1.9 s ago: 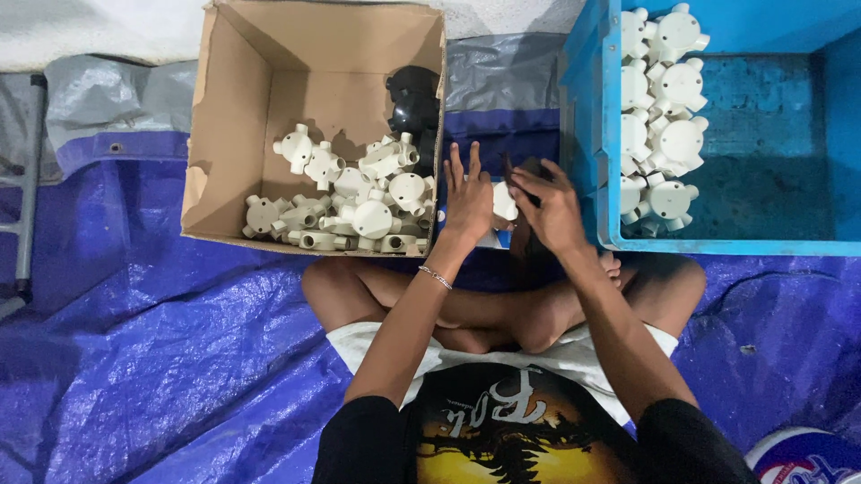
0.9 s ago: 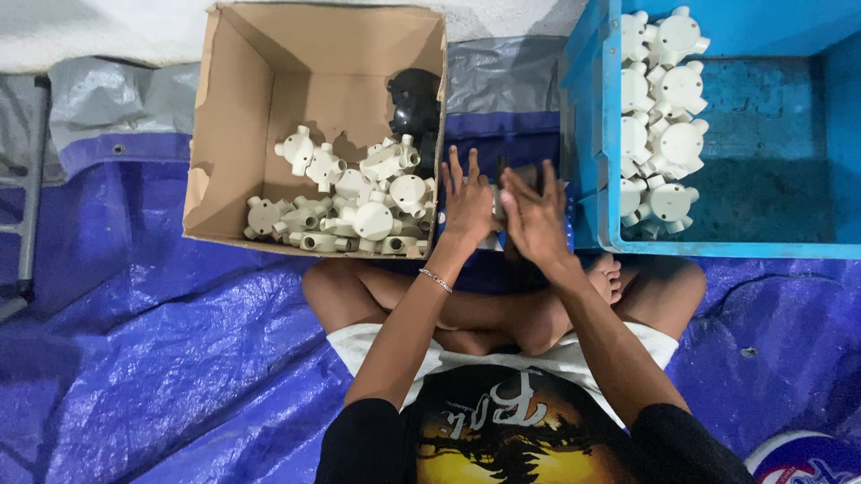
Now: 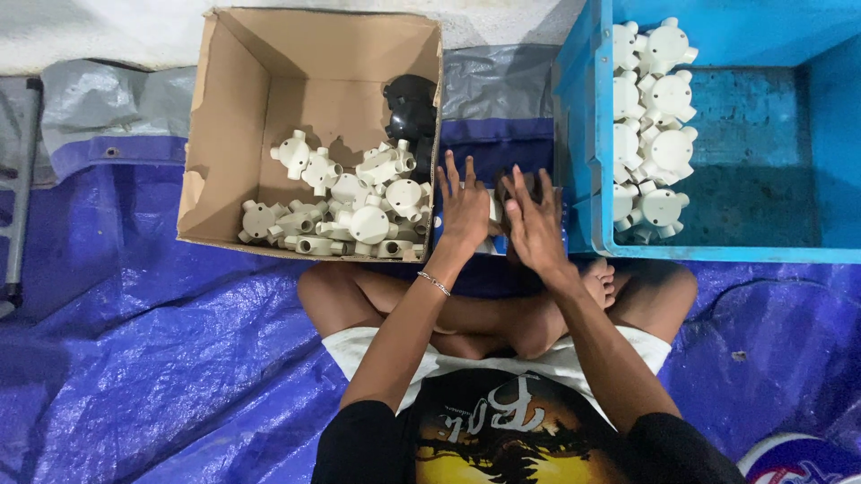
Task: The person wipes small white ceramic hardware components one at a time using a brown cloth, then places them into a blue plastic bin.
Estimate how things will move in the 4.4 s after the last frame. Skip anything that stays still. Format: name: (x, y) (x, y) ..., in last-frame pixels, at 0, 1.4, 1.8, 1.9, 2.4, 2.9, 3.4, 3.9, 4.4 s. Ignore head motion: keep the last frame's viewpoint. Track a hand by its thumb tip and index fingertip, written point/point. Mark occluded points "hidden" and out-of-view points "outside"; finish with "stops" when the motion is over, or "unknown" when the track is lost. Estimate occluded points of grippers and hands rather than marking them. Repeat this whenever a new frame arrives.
brown cloth: (518, 199) (515, 191) (523, 214) (527, 220) (525, 232) (524, 209) (512, 180) (510, 223) (520, 226)
white round junction fitting: (494, 208) (490, 204) (499, 207) (498, 207) (508, 193) (503, 203) (493, 206) (505, 206) (514, 203)
left hand: (492, 227)/(475, 186) (495, 227)/(475, 187) (503, 233)/(478, 182) (501, 232)/(477, 181) (506, 210)/(497, 167) (502, 218)/(503, 193) (502, 219)/(491, 197) (500, 223)/(498, 205) (519, 218)/(511, 195)
right hand: (510, 202)/(515, 167) (506, 236)/(503, 210) (508, 189)/(504, 177) (504, 184)/(499, 174) (530, 181)/(516, 170) (513, 189)/(508, 175) (512, 223)/(503, 206) (528, 175)/(515, 167) (544, 186)/(530, 179)

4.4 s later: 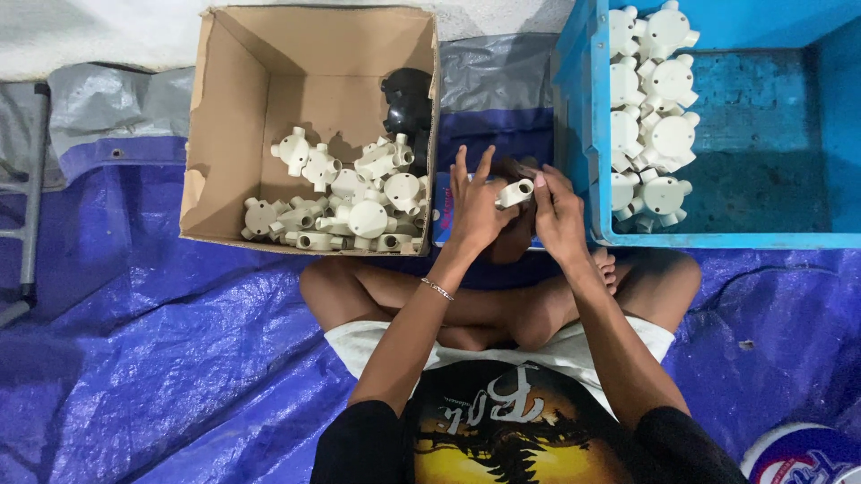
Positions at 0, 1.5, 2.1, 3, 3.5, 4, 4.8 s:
brown cloth: (518, 218) (519, 215) (517, 220) (527, 202) (537, 196) (521, 164) (505, 166)
white round junction fitting: (513, 195) (501, 197) (503, 200) (506, 197) (517, 182) (501, 166) (496, 195)
left hand: (518, 210)/(510, 187) (509, 213)/(501, 191) (513, 212)/(506, 189) (508, 204)/(517, 179) (515, 185)/(488, 166) (500, 172)/(484, 180) (502, 198)/(495, 184)
right hand: (542, 177)/(528, 170) (556, 190)/(533, 184) (524, 185)/(520, 175) (536, 186)/(541, 161) (541, 174)/(555, 152) (511, 205)/(513, 190) (515, 197)/(512, 182)

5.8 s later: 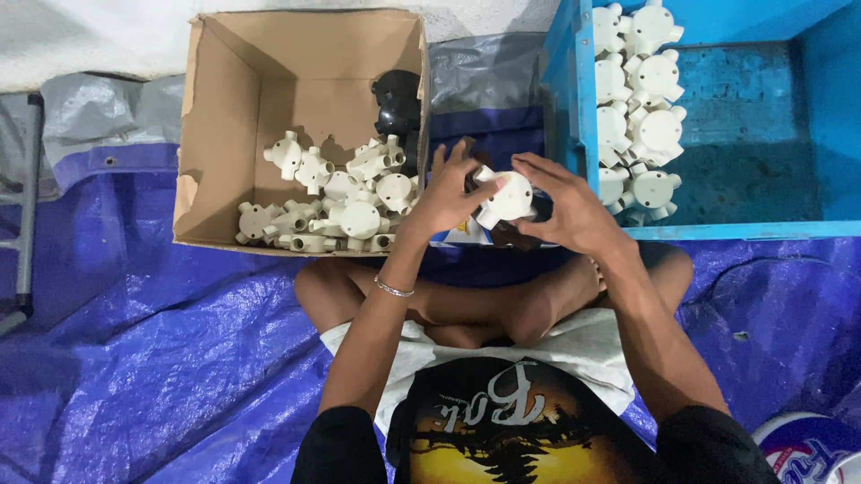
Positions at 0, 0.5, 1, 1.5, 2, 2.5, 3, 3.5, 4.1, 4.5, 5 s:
white round junction fitting: (506, 196) (629, 159) (628, 186) (625, 172) (626, 167) (637, 150) (660, 132) stops
white round junction fitting: (369, 161) (369, 161) (369, 161) (369, 161) (369, 161) (369, 161) (369, 161) (369, 161) (370, 160) (398, 141) (490, 183)
left hand: (498, 187)/(485, 174) (613, 181)/(614, 138) (616, 178)/(614, 173) (603, 184)/(607, 170) (603, 185)/(608, 166) (621, 158)/(622, 150) (470, 123)/(475, 102) (373, 178)/(364, 161) (373, 184)/(348, 169) (416, 162)/(384, 127) (484, 207)/(468, 159)
right hand: (515, 225)/(512, 163) (634, 190)/(645, 125) (632, 211)/(637, 165) (619, 185)/(627, 159) (623, 195)/(627, 165) (630, 177)/(636, 134) (481, 141)/(478, 104) (388, 181)/(375, 152) (390, 171)/(390, 167) (425, 150)/(421, 138) (499, 206)/(501, 190)

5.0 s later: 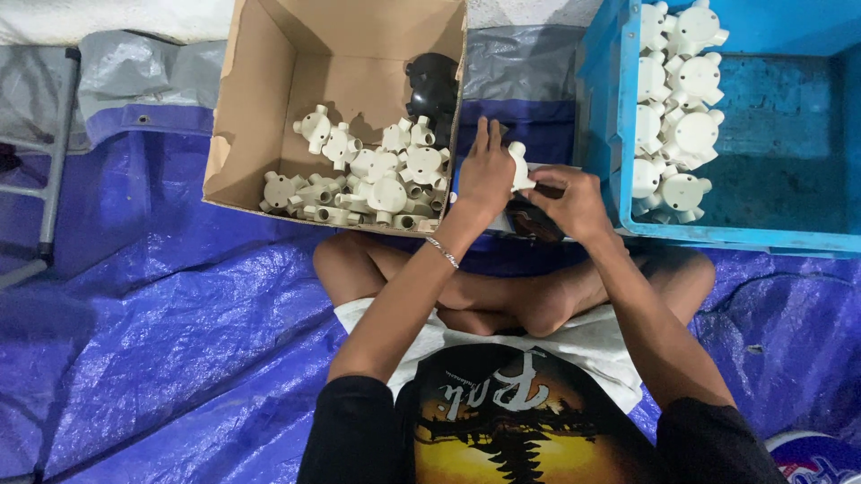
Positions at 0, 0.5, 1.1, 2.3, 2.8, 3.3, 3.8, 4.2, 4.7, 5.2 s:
brown cloth: (534, 218) (560, 173) (529, 182) (535, 167) (535, 173) (530, 178) (528, 172) (530, 181) (524, 174) (528, 183)
white round junction fitting: (518, 169) (514, 188) (506, 195) stops
left hand: (508, 195)/(497, 145) (498, 201)/(490, 170) (506, 211)/(502, 172) (507, 204)/(505, 172) (509, 207)/(504, 173) (506, 209)/(505, 175) (507, 210)/(505, 173) (510, 210)/(506, 173) (500, 208)/(501, 172) (504, 212)/(499, 168)
right hand: (526, 192)/(529, 176) (554, 185)/(555, 173) (513, 198)/(508, 186) (512, 183)/(524, 173) (514, 201)/(528, 187) (515, 179)/(524, 173) (507, 198)/(522, 186) (518, 183)/(536, 178) (506, 192)/(523, 180) (513, 174)/(536, 168)

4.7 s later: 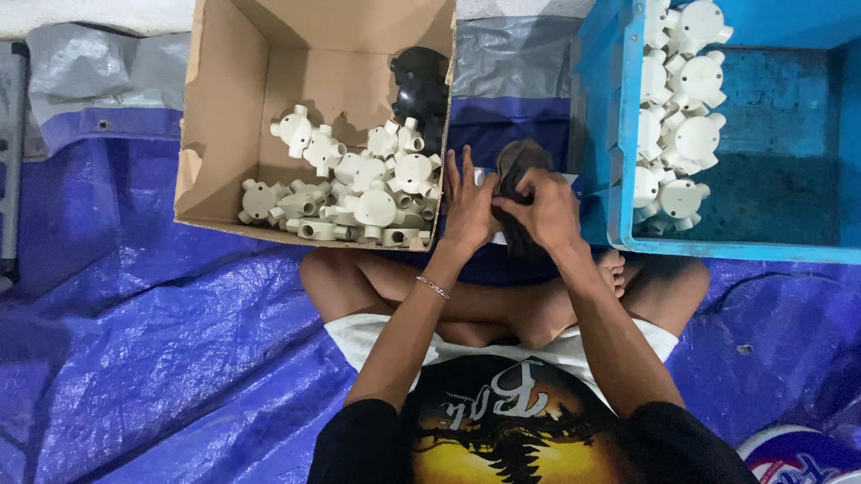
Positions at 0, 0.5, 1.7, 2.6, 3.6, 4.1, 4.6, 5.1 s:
brown cloth: (521, 186) (524, 195) (524, 194) (521, 192) (536, 191) (537, 172) (532, 176) (523, 181)
left hand: (494, 217)/(495, 179) (498, 220)/(493, 175) (503, 218)/(493, 168) (506, 219)/(492, 169) (499, 205)/(483, 164) (514, 225)/(503, 184) stops
right hand: (501, 204)/(520, 191) (509, 185)/(533, 178) (513, 180)/(531, 169) (512, 193)/(531, 184) (534, 196)/(531, 170) (549, 231)/(531, 212) (542, 230)/(527, 200) (543, 223)/(531, 194)

